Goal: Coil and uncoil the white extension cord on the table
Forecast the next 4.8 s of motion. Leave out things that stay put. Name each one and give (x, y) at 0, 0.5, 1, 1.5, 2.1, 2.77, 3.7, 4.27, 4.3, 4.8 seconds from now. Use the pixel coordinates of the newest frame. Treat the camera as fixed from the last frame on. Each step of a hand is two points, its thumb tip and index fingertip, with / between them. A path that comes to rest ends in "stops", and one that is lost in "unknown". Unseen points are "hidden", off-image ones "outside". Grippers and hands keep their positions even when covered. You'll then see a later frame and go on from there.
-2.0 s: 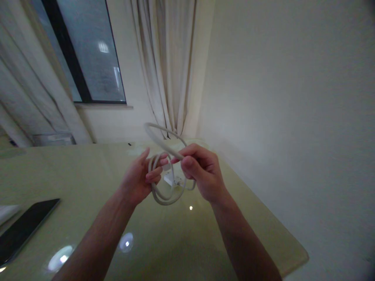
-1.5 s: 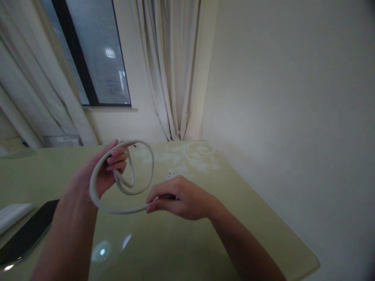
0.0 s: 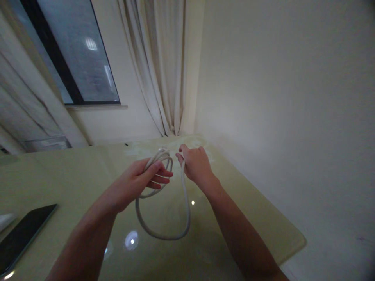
white extension cord: (163, 187) (172, 188) (127, 179) (122, 177) (151, 165) (142, 158) (146, 197) (172, 172) (172, 171) (186, 165)
left hand: (167, 162)/(166, 172) (173, 163)/(172, 171) (114, 144)/(115, 154) (99, 144)/(103, 149) (148, 157)/(147, 168) (137, 145)/(140, 147) (149, 152)/(147, 178) (157, 158)/(163, 162) (159, 159)/(164, 164) (168, 169)/(168, 167)
right hand: (176, 154)/(179, 153) (172, 153)/(167, 149) (161, 168)/(171, 163) (168, 174)/(172, 178) (174, 142)/(167, 146) (146, 186)/(141, 159) (149, 178)/(147, 161) (175, 150)/(180, 154) (177, 149)/(182, 154) (197, 148)/(201, 158)

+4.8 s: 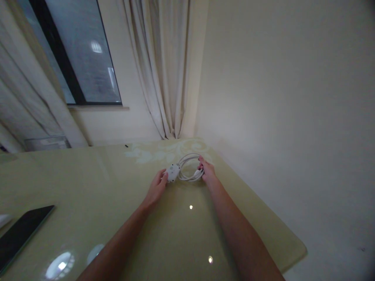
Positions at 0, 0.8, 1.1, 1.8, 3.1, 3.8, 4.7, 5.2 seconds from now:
white extension cord: (186, 169) (194, 163) (197, 165) (197, 165) hidden (164, 173) (168, 155) (181, 147)
left hand: (168, 172)/(168, 170) (167, 176)/(168, 181) (168, 188)/(169, 194) (166, 204)/(171, 206) (172, 195)/(162, 207) (139, 159)/(141, 159) (135, 165)/(133, 165) (186, 188)/(189, 196)
right hand: (198, 152)/(201, 162) (192, 165)/(194, 158) (161, 197)/(161, 185) (162, 202)/(163, 197) unknown

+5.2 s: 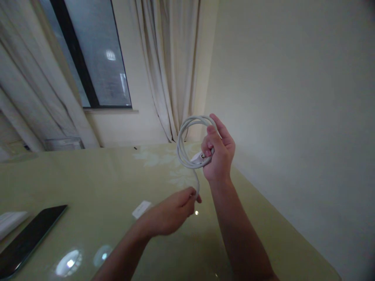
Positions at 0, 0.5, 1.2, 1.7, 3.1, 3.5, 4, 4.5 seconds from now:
white extension cord: (192, 152) (172, 152) (164, 169) (175, 170) (166, 185) (167, 198) (169, 277) outside
left hand: (196, 195)/(199, 205) (159, 170)/(157, 171) (117, 155)/(114, 155) (131, 158)/(127, 154) (145, 152)/(148, 153) (146, 154)/(149, 150) (135, 164)/(150, 140) outside/(232, 274)
right hand: (210, 125)/(211, 115) (202, 126)/(197, 122) (185, 139)/(181, 137) (190, 131)/(188, 125) (183, 135)/(175, 139) (193, 141)/(188, 147) outside (151, 215)/(148, 214)

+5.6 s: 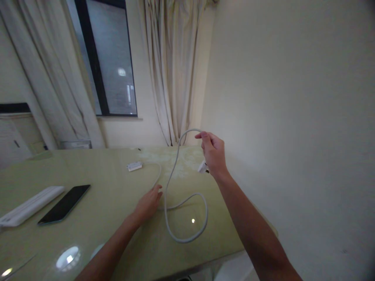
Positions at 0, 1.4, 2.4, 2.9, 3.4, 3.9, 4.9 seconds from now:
white extension cord: (176, 199) (154, 179) (167, 184) (168, 186) (166, 186) (177, 190) (178, 182)
left hand: (159, 194)/(162, 189) (139, 146)/(140, 142) (169, 162)/(170, 165) (163, 155)/(166, 148) (153, 146)/(158, 147) (174, 163)/(168, 159) (172, 157)/(167, 156)
right hand: (204, 130)/(196, 138) (184, 143)/(182, 144) (174, 141)/(174, 149) (168, 144)/(168, 154) (171, 141)/(171, 150) (172, 141)/(174, 154) (189, 135)/(188, 150)

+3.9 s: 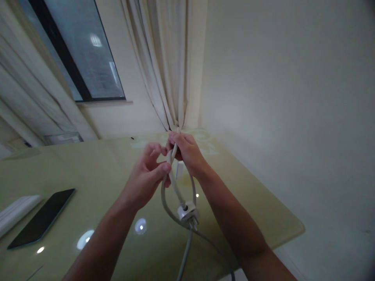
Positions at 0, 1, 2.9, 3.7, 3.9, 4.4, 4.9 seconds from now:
white extension cord: (182, 203) (181, 190) (166, 185) (158, 158) (165, 173) (155, 177) (156, 171)
left hand: (172, 164)/(164, 155) (169, 151)/(163, 150) unknown
right hand: (167, 128)/(172, 147) (193, 116)/(192, 141) (210, 93)/(207, 110) (258, 104)/(252, 113) (251, 94)/(244, 103) (187, 104)/(183, 116) (163, 141)/(162, 144)

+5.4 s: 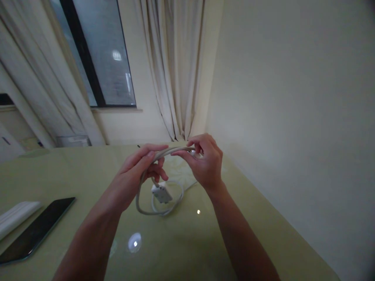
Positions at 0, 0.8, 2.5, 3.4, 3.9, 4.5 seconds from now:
white extension cord: (165, 189) (161, 192) (190, 198) (173, 213) (169, 207) (169, 205)
left hand: (158, 152)/(166, 149) (152, 147)/(153, 143) unknown
right hand: (175, 149)/(186, 149) (167, 158)/(173, 158) (257, 198)/(253, 199) (196, 157)/(194, 158) (189, 149)/(188, 153) (174, 165)/(174, 169)

